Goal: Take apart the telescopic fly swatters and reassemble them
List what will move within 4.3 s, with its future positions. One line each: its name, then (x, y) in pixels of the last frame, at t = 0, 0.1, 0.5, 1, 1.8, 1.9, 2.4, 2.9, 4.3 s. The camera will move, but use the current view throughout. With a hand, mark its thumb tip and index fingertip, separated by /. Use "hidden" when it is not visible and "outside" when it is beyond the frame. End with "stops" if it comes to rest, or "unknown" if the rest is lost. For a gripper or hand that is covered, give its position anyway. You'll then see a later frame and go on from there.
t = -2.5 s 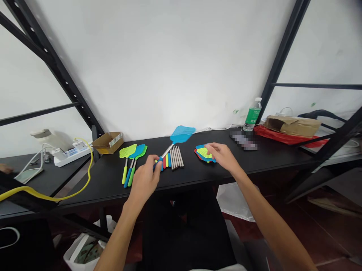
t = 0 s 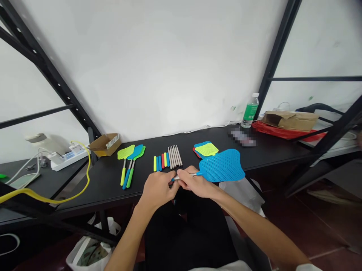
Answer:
blue swatter head: (222, 166) (223, 170) (227, 168) (222, 153) (199, 130) (190, 135) (174, 143) (159, 148) (187, 147)
blue handle grip: (170, 181) (170, 181) (171, 189) (171, 166) (143, 166) (146, 165) (153, 164) hidden hidden
metal telescopic rod: (186, 176) (185, 178) (189, 183) (195, 161) (214, 170) (211, 172) (200, 178) (189, 193) (179, 158)
left hand: (176, 180)/(171, 187) (175, 182)/(170, 191) (182, 191)/(180, 200) (166, 169)/(162, 176) (143, 166)/(140, 164) (147, 167)/(143, 164) (159, 163)/(160, 161) (169, 162)/(167, 170) (163, 165)/(163, 167)
right hand: (179, 171)/(190, 187) (178, 174)/(189, 189) (182, 182)/(192, 194) (189, 153)/(194, 172) (198, 150)/(195, 154) (195, 151)/(193, 155) (186, 157)/(187, 165) (174, 168)/(177, 179) (199, 149)/(202, 136)

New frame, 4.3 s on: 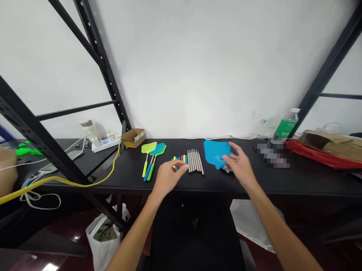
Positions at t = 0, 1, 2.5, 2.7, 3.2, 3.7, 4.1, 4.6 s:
blue swatter head: (217, 153) (228, 158) stops
green swatter head: (161, 151) (168, 140) (286, 180) (289, 181) (329, 142) (214, 139) (187, 153) (189, 149)
green handle grip: (150, 172) (155, 163) (206, 191) (205, 193) (161, 162) (169, 163) stops
metal telescopic rod: (154, 160) (161, 153) (229, 188) (231, 190) (253, 167) (231, 181) (217, 211) (210, 204)
left hand: (186, 166)/(184, 167) (157, 161)/(156, 165) (204, 186)/(195, 201) (205, 187)/(195, 204) (167, 164)/(166, 163) (171, 164)/(171, 159) (197, 172)/(209, 176) (196, 163)/(199, 169)
right hand: (223, 157)/(227, 145) (240, 155)/(241, 153) (217, 183)/(225, 201) (218, 188)/(221, 203) (248, 155)/(239, 157) (219, 157)/(216, 164) (202, 175)/(207, 187) (198, 174)/(201, 188)

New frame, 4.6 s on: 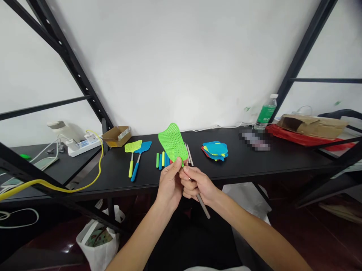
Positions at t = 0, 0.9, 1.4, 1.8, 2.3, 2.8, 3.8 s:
green swatter head: (173, 143) (118, 134) (170, 148) (201, 148) (222, 148) (222, 144) (227, 140)
metal telescopic rod: (197, 195) (193, 153) stops
blue swatter head: (145, 147) (145, 147) (145, 147) (145, 147) (153, 145) (165, 123) (244, 153)
blue handle grip: (135, 172) (135, 172) (135, 172) (136, 168) (137, 164) (143, 152) (188, 161)
metal telescopic rod: (139, 158) (139, 158) (139, 158) (139, 158) (143, 155) (153, 140) (213, 156)
left hand: (181, 156)/(186, 162) (144, 147)/(146, 148) (181, 160)/(180, 166) (141, 162)/(136, 161) (138, 166)/(136, 167) (145, 153)/(145, 154) (177, 166)/(179, 163)
right hand: (184, 167)/(188, 180) (191, 149)/(192, 141) (187, 150)/(185, 151) unknown

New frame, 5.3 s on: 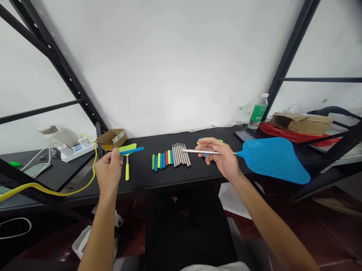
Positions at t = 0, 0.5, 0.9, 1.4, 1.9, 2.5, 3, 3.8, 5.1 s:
blue swatter head: (274, 159) (174, 148) (174, 142) (163, 150) (159, 148) (119, 147) (120, 147) (124, 147) (210, 147)
blue handle grip: (131, 151) (149, 161) stops
metal telescopic rod: (208, 152) (212, 177) (204, 175) (195, 194) (193, 189) (198, 168) (192, 167) (188, 155) (190, 156)
yellow-green handle grip: (127, 172) (127, 172) (127, 172) (127, 172) (127, 172) (127, 172) (127, 172) (127, 172) (123, 162)
left hand: (118, 150)/(121, 161) (148, 164)/(144, 167) (154, 162)/(152, 165) (173, 167)/(180, 164) (175, 160)/(169, 166) (142, 152)/(135, 160) (147, 152)/(138, 160) (151, 153)/(142, 162) (125, 165)/(121, 170)
right hand: (213, 147)/(200, 146) (192, 159)/(190, 166) (190, 160)/(191, 166) (181, 169)/(179, 179) (178, 168)/(176, 178) (192, 156)/(191, 154) (192, 161)/(193, 146) (192, 164)/(184, 154) (220, 143)/(220, 142)

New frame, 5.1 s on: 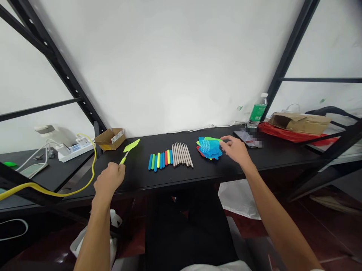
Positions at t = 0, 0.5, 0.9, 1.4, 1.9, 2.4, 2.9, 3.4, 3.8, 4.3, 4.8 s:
yellow-green swatter head: (132, 145) (234, 146) (231, 148) (248, 154) (279, 197) (253, 150) (249, 153) (286, 156) (212, 122) (186, 136) (167, 147)
yellow-green handle grip: (122, 162) (185, 165) (183, 162) (178, 162) (173, 166) (178, 158) (174, 166) (131, 148) (140, 159) (144, 160) (144, 160)
metal telescopic rod: (126, 154) (206, 157) (208, 155) (208, 160) (205, 174) (212, 156) (208, 161) (220, 139) (214, 166) (208, 174) (197, 190)
left hand: (124, 165)/(120, 170) (180, 171)/(181, 171) (173, 168)/(170, 174) (163, 157)/(155, 176) (164, 153)/(153, 172) (164, 163)/(161, 158) (152, 163)/(151, 184) (119, 149)/(121, 163) (140, 162)/(138, 163) (160, 158)/(162, 159) (179, 160)/(182, 168)
right hand: (220, 143)/(220, 142) (202, 144)/(200, 161) (200, 148)/(209, 163) (203, 151)/(205, 171) (202, 170)/(201, 181) (206, 148)/(214, 164) (204, 152)/(209, 174) (230, 138)/(222, 147) (204, 146)/(202, 147) (195, 151)/(195, 158) (179, 165)/(182, 175)

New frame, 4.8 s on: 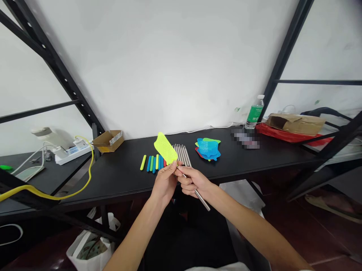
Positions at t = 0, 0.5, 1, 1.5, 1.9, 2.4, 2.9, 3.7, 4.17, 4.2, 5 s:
yellow-green swatter head: (166, 148) (131, 141) (157, 143) (207, 141) (211, 144) (207, 145) (206, 149) (210, 150) stops
metal telescopic rod: (196, 191) (199, 159) (189, 157) (189, 157) (190, 154) stops
left hand: (177, 161)/(181, 169) (145, 151)/(147, 152) (167, 159)/(168, 165) (186, 168)/(186, 162) (195, 164)/(192, 156) (193, 163)/(190, 152) (179, 165)/(177, 153) (165, 166)/(162, 153) (157, 169)/(148, 158) stops
right hand: (178, 167)/(181, 176) (188, 150)/(189, 144) (186, 149)/(186, 140) (212, 145)/(220, 135) (215, 146)/(216, 143) (203, 156)/(205, 144) (203, 154)/(206, 143) (189, 164)/(184, 156) (192, 164)/(187, 159) stops

